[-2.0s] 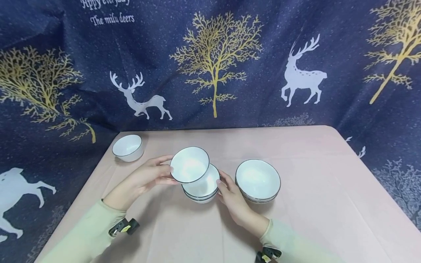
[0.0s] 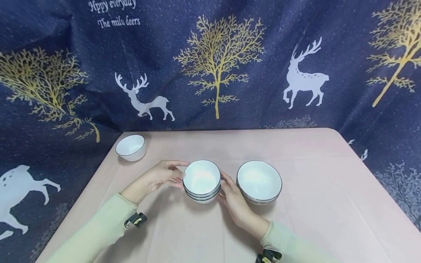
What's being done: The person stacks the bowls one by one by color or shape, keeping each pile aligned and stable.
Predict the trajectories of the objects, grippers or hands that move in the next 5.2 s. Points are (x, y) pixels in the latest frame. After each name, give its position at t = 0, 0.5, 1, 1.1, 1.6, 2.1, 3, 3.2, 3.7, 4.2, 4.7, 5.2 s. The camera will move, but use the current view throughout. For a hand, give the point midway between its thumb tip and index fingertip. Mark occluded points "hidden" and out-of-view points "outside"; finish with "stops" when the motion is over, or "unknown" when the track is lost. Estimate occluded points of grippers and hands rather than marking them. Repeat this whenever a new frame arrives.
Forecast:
small white bowl with dark rim: (131, 148) (131, 148) (131, 148) (131, 148) (131, 148) (132, 147) (131, 147) (132, 147) (132, 148) (134, 147) (141, 147) (151, 145)
left hand: (186, 171) (168, 160) (122, 141) (115, 141) (107, 146) (117, 149) (120, 151) (120, 152) (119, 153) (120, 152) (126, 152) (136, 150)

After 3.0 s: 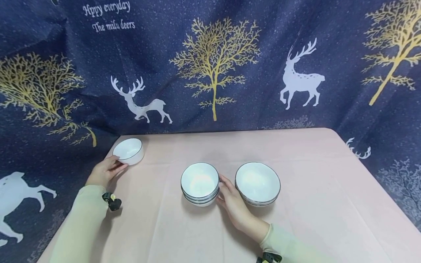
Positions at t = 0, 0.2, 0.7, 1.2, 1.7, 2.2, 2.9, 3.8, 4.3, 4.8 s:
small white bowl with dark rim: (128, 151) (129, 151) (129, 152) (131, 151) (138, 151) (148, 149) (168, 150) (185, 158) (194, 165) (198, 171)
left hand: (118, 155) (117, 156) (116, 157) (117, 156) (124, 156) (133, 154) (153, 152) (167, 157) (175, 163) (180, 168)

